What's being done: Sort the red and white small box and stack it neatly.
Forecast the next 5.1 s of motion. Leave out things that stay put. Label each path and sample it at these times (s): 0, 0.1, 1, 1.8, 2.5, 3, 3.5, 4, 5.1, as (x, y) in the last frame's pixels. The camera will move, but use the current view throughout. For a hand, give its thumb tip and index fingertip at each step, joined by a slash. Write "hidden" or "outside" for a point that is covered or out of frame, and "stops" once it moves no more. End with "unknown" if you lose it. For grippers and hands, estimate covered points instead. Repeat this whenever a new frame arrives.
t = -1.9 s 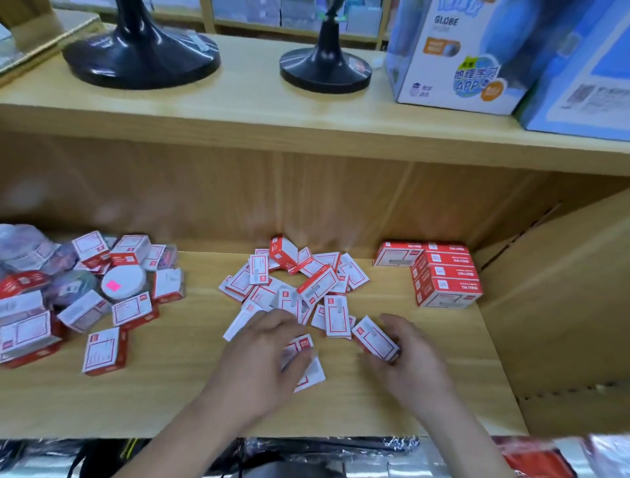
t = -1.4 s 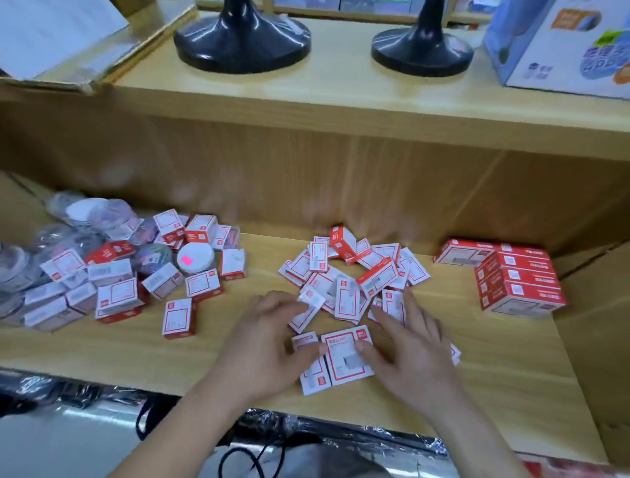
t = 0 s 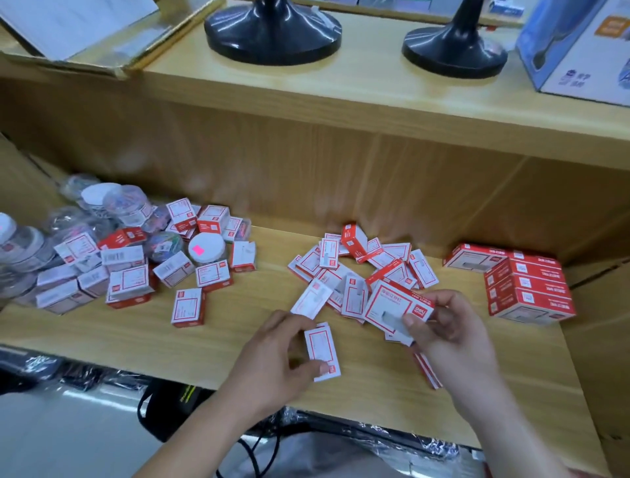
larger red and white staple box: (397, 311) (402, 312) (478, 262) stops
small red and white box: hidden hidden hidden hidden (423, 300) (479, 317) (474, 316) (507, 326) (447, 287)
small red and white box: hidden hidden hidden hidden (393, 284) (422, 284) (423, 306) (433, 309) (438, 299)
left hand: (326, 372)/(320, 332) (324, 363)/(318, 325) (464, 266)/(449, 259) (374, 267)/(375, 259) (392, 294)/(382, 284) (423, 277)/(415, 273) (385, 279)/(402, 272) (424, 304)/(425, 294) (424, 296)/(430, 265)
right hand: (405, 318)/(417, 303) (413, 318)/(424, 302) (523, 316)/(520, 322) (404, 278)/(414, 251) (418, 311)/(423, 307) (477, 316)/(479, 309) (483, 319)/(490, 305) (506, 306)/(505, 290) (449, 315)/(445, 282)

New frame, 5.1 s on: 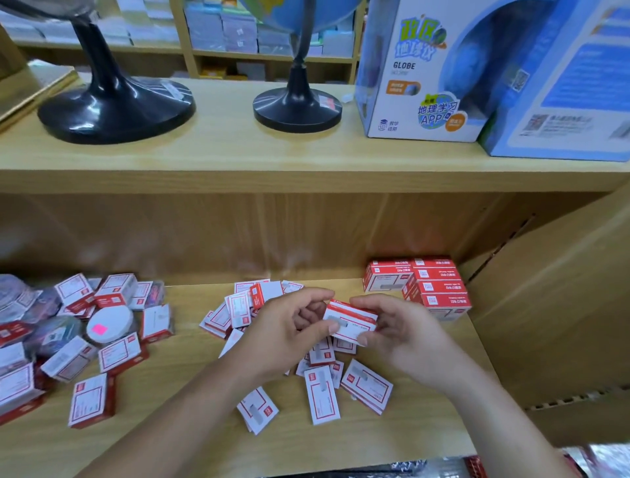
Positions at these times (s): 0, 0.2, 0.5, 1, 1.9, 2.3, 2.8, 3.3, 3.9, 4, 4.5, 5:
small red and white box: (353, 311) (349, 314) (360, 319) (347, 323) (344, 307) (344, 276) (347, 272) stops
small red and white box: (348, 324) (343, 326) (303, 313) (334, 329) (344, 317) (344, 284) (347, 279) stops
small red and white box: (345, 345) (345, 345) (345, 345) (345, 345) (345, 345) (345, 345) (345, 345) (346, 332) (368, 331) (373, 334) (376, 319) (363, 323)
left hand: (336, 324)/(337, 293) (334, 332)/(332, 302) (307, 310)/(315, 296) (340, 333)/(348, 285) (332, 324)/(333, 292) (336, 283)/(336, 273) (334, 287)/(316, 291) (313, 289)/(315, 287) (334, 332)/(312, 298) (334, 334)/(311, 301) (337, 342)/(345, 298) (327, 350)/(342, 297)
right hand: (362, 337)/(353, 307) (357, 339)/(351, 310) (365, 325)/(359, 308) (342, 343)/(343, 309) (354, 323)/(349, 292) (371, 307)/(369, 299) (369, 316)/(364, 312) (345, 336)/(356, 309) (368, 337)/(377, 318) (373, 337)/(383, 321) (385, 319)/(387, 309) (370, 321)/(370, 308)

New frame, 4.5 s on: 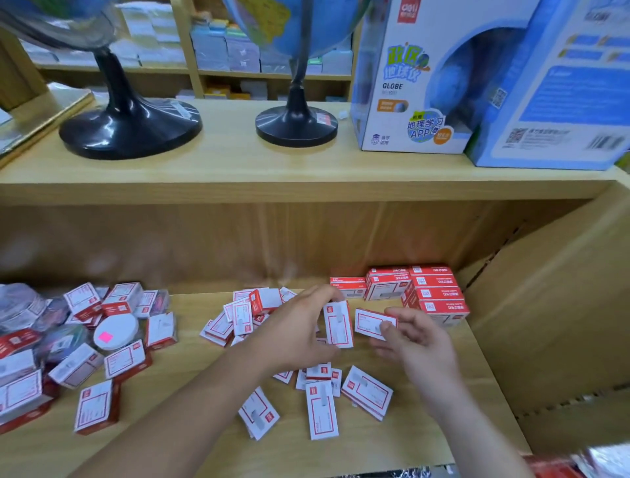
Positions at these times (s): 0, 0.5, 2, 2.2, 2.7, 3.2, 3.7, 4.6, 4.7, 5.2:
small red and white box: (367, 390) (367, 390) (367, 390) (367, 390) (367, 390) (384, 384) (392, 354) (375, 360) (376, 357) (375, 351)
small red and white box: (375, 324) (362, 328) (346, 293) stops
small red and white box: (338, 323) (335, 333) (345, 301) (349, 298) stops
small red and white box: (319, 370) (319, 370) (319, 370) (319, 370) (319, 370) (323, 354) (334, 355) (379, 344) (380, 339) (377, 337)
left hand: (337, 347)/(344, 305) (327, 356)/(341, 304) (336, 304)/(317, 305) (343, 299)/(323, 298) (318, 318)/(316, 315) (329, 375)/(305, 370) (321, 364)/(327, 345) (361, 357)/(358, 339) (363, 354)/(355, 342) (364, 349)/(374, 315)
right hand: (383, 325)/(386, 315) (369, 327)/(369, 314) (359, 307)/(366, 311) (363, 304)/(366, 312) (366, 351)/(381, 361) (381, 398)/(385, 386) (395, 359)/(399, 346) (383, 374)/(387, 378) (384, 371)/(389, 378) (381, 361)/(388, 341)

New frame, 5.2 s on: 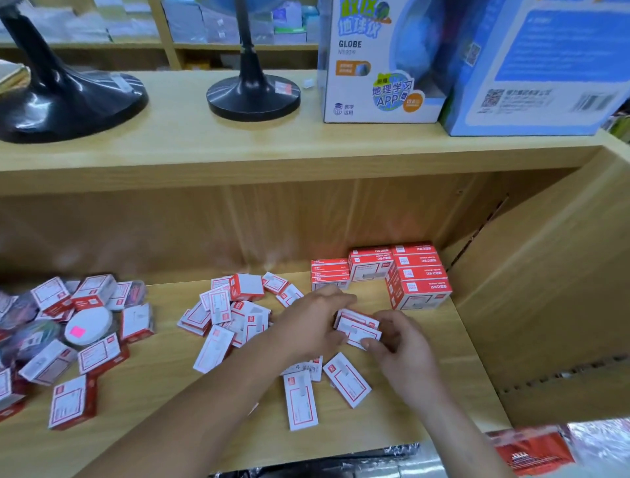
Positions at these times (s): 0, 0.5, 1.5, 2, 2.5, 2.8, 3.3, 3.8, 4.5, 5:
small red and white box: (357, 333) (338, 297) (341, 313) (336, 300) (333, 292) stops
small red and white box: (346, 378) (346, 378) (346, 378) (346, 378) (346, 378) (346, 378) (346, 376) (347, 365) (335, 334) (338, 319)
small red and white box: (300, 399) (300, 399) (300, 399) (300, 399) (300, 399) (300, 399) (306, 396) (295, 370) (296, 361) (293, 345)
small red and white box: (358, 319) (339, 290) (334, 295) (335, 292) (332, 284) stops
left hand: (346, 332)/(356, 298) (299, 312)/(297, 299) (311, 319)/(322, 300) (314, 302)/(306, 294) (322, 291)/(309, 293) (308, 300)/(308, 294) (312, 424)/(304, 376) (297, 371)/(292, 349) (294, 363)/(286, 342) (286, 350)/(284, 334)
right hand: (363, 343)/(370, 323) (347, 307)/(350, 290) (348, 326)/(342, 320) (344, 305)/(351, 311) (343, 293)/(349, 294) (346, 307)/(351, 306) (340, 401)/(341, 376) (351, 379)/(355, 347) (339, 337)/(324, 318) (351, 330)/(352, 320)

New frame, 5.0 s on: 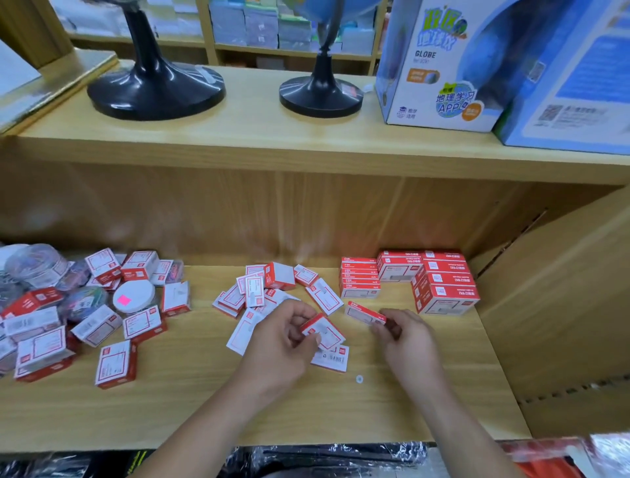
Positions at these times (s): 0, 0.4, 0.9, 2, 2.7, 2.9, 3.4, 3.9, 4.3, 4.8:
small red and white box: (365, 313) (369, 296) (362, 291) stops
small red and white box: (286, 351) (286, 351) (286, 351) (286, 351) (286, 351) (286, 351) (286, 351) (286, 351) (286, 351) (274, 356)
small red and white box: (323, 332) (364, 311) (365, 309) (362, 297) stops
small red and white box: (324, 296) hidden hidden (321, 308) (353, 332) (374, 322) (364, 312) (362, 305) stops
small red and white box with barcode: (332, 358) (332, 358) (332, 358) (332, 358) (332, 358) (332, 358) (341, 349) (344, 346) (360, 321) (363, 310)
left hand: (316, 336)/(317, 320) (345, 312)/(373, 294) (348, 311)/(345, 294) (328, 329)/(325, 307) (336, 344)/(373, 291) (321, 335)/(345, 304) (327, 350)/(328, 341) (362, 372)/(324, 347) (338, 328)/(368, 282) (286, 354)/(280, 341)
right hand: (376, 326)/(377, 316) (372, 304)/(374, 294) (362, 325)/(382, 299) (376, 323)/(380, 310) (360, 329)/(363, 304) (380, 331)/(385, 321) (370, 318)/(383, 312) (361, 310)/(375, 310) (367, 336)/(368, 311) (373, 321)/(387, 306)

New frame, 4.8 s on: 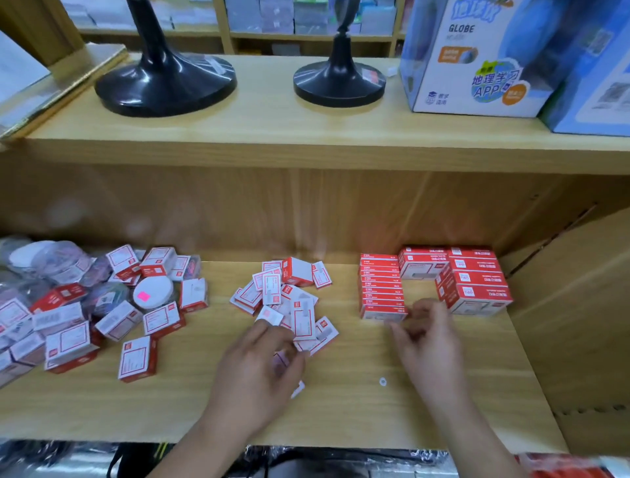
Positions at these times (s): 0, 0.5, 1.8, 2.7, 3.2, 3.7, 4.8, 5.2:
small red and white box: (287, 373) (264, 380) (375, 321) (381, 317) stops
small red and white box: hidden hidden (286, 379) (388, 340) (381, 326) stops
small red and white box: (303, 318) (303, 318) (303, 318) (303, 318) hidden hidden (306, 320) (322, 335)
left hand: (303, 358)/(296, 344) (296, 402)/(277, 350) (290, 405)/(286, 368) (368, 346)/(374, 338) (368, 331)/(349, 323) (362, 330)/(352, 315) (266, 340)/(272, 303) (299, 328)/(279, 304)
right hand: (393, 323)/(409, 308) (383, 324)/(397, 312) (385, 331)/(390, 328) (390, 348)/(395, 334) (387, 333)/(392, 330) (397, 335)/(400, 304) (299, 345)/(301, 316) (315, 355)/(325, 328)

